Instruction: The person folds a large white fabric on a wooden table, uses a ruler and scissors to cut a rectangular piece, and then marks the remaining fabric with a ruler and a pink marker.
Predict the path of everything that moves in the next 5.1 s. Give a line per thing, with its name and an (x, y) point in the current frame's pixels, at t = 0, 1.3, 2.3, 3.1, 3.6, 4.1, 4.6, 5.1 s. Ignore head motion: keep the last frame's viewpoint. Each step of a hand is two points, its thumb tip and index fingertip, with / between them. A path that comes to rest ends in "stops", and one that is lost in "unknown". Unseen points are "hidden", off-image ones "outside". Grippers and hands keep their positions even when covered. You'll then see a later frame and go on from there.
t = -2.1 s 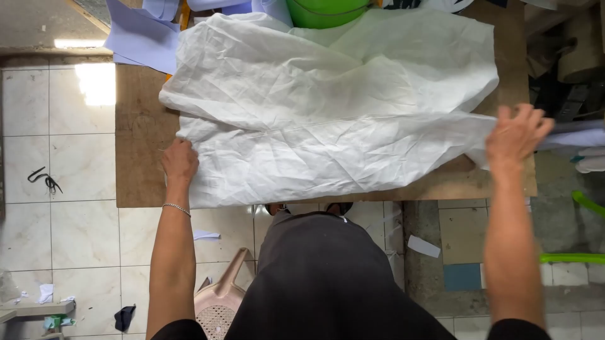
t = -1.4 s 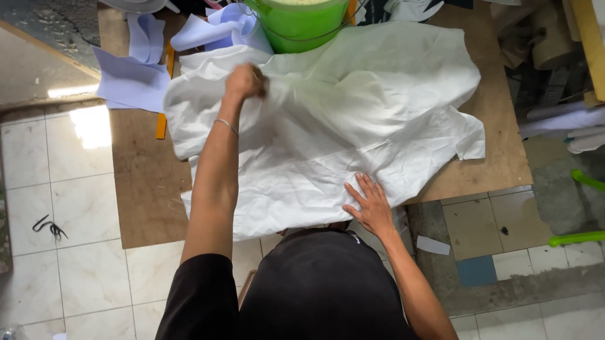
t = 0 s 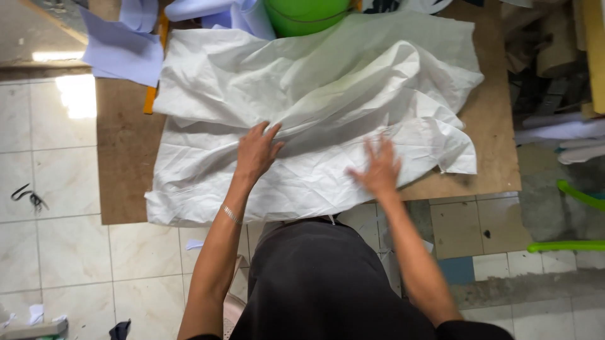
large white fabric: (312, 121) (324, 113) (329, 118) (317, 131) (321, 132) (320, 125) (299, 121) (294, 119)
left hand: (283, 143)/(281, 125) (304, 164)/(268, 136) (241, 202)/(227, 188) (188, 215)/(184, 205) (164, 202)/(161, 202) (188, 160)/(172, 150) (270, 173)/(244, 142) (269, 168)/(241, 138)
right hand: (347, 170)/(366, 140) (482, 38)/(522, 11) (466, 185)/(465, 178) (461, 239)/(465, 237) (499, 184)/(502, 190) (466, 141)/(474, 148) (443, 157)/(445, 148) (424, 197)/(431, 198)

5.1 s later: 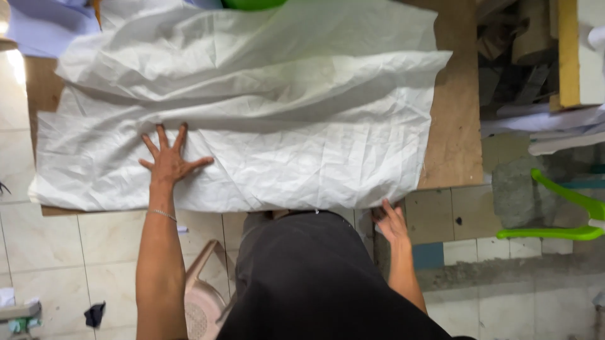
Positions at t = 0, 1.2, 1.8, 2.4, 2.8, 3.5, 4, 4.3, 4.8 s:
large white fabric: (241, 106) (295, 94) (274, 97) (273, 101) (276, 106) (265, 105) (269, 105) (275, 102) (281, 105)
left hand: (213, 159)/(184, 126) (163, 86)/(148, 70) (141, 96)/(122, 95) (95, 179)/(89, 181) (104, 190)/(90, 187) (221, 165)/(208, 141) (237, 162)/(226, 138) (242, 162)/(231, 138) (326, 179)/(326, 155)
right hand: (378, 191)/(389, 191) (385, 129)/(401, 92) (365, 145)/(403, 128) (434, 181)/(433, 191) (438, 183)/(441, 192) (333, 156)/(344, 143) (335, 159)/(340, 136) (442, 153)/(467, 145) (463, 166)/(471, 169)

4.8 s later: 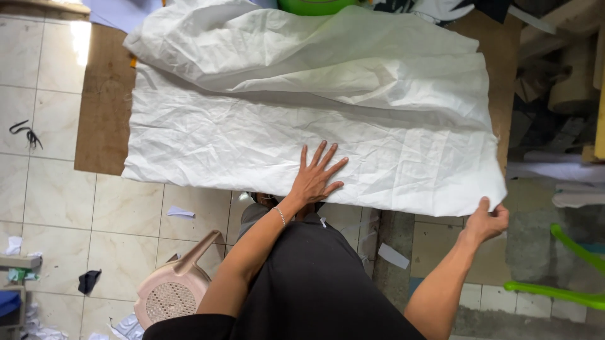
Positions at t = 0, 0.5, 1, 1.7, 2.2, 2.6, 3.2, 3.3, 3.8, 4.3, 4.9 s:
large white fabric: (314, 106) (249, 92) (199, 91) (224, 89) (224, 87) (252, 85) (273, 94) (283, 100) (322, 114) (325, 110) (273, 96)
left hand: (345, 183)/(349, 159) (312, 179)/(308, 154) (216, 175)/(210, 170) (135, 108)/(126, 105) (119, 161)/(95, 154) (153, 155)/(137, 138) (217, 148)/(195, 114) (222, 150)/(207, 123) (222, 150)/(207, 127) (187, 120)/(189, 111) (199, 169)/(204, 164)
right hand: (483, 198)/(492, 202) (215, 140)/(222, 137) (178, 139)/(176, 127) (282, 160)/(306, 157) (285, 160)/(304, 154) (339, 157)/(349, 157) (384, 141)/(397, 132) (451, 143)/(464, 146) (517, 187)/(536, 200) (259, 113)/(255, 94) outside

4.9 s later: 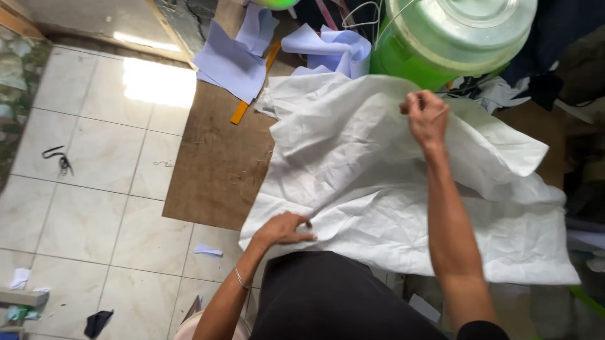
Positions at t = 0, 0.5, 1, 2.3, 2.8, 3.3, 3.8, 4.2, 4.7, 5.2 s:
large white fabric: (402, 179) (406, 182) (418, 192) (437, 212) (429, 207) (465, 208) (461, 217) (459, 210) (468, 215) (468, 213)
left hand: (317, 237)/(310, 229) (287, 112)/(271, 113) (277, 190)/(281, 182) (364, 139)/(367, 131) (340, 155)/(361, 132) (386, 140)/(393, 133) (402, 149)/(432, 126) (378, 131)/(385, 95) (406, 110)/(396, 72) (423, 134)/(424, 94)
right hand: (408, 95)/(405, 101) (318, 246)/(317, 228) (394, 206)/(395, 204) (372, 151)/(394, 152) (375, 155)/(388, 164) (412, 140)/(420, 162) (397, 146)/(401, 149) (439, 136)/(443, 144) (426, 178)/(437, 179) (434, 138)/(438, 153)

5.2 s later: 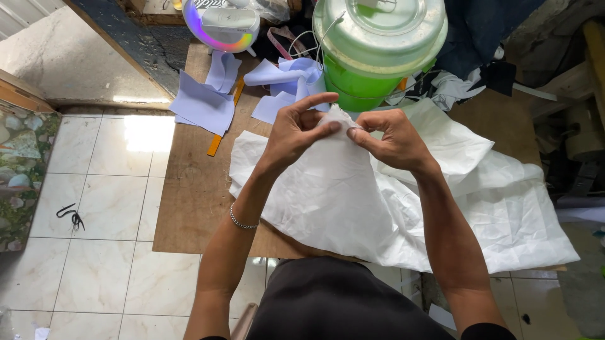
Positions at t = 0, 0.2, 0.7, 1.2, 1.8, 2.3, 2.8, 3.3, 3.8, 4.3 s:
large white fabric: (397, 194) (397, 191) (371, 172) (343, 165) (343, 132) (343, 152) (343, 173) (356, 177) (357, 189) (358, 171)
left hand: (340, 129)/(337, 95) (339, 121)/(337, 86) (169, 26)/(113, 36) (89, 17)/outside (127, 28)/(109, 19) unknown
right hand: (353, 131)/(360, 144) (337, 160)/(342, 155) (365, 189)/(376, 186) (402, 179)/(421, 184) (491, 120)/(489, 122) unknown

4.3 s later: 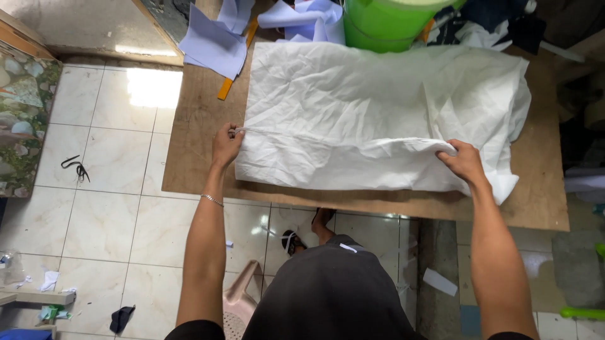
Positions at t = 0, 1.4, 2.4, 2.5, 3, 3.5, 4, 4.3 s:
large white fabric: (378, 118) (382, 103) (383, 109) stops
left hand: (242, 133)/(240, 128) (249, 146)/(233, 127) (245, 152)/(229, 135) (244, 153)/(229, 137) (242, 161)/(230, 144) (240, 165)/(228, 150) (314, 158)/(318, 137) (320, 156)/(322, 138)
right hand: (437, 155)/(440, 144) (408, 172)/(407, 165) (404, 121)/(407, 103) (404, 123)/(410, 112) (402, 129)/(413, 124) (398, 128)/(408, 122) (304, 158)/(300, 141) (369, 151)/(366, 133)

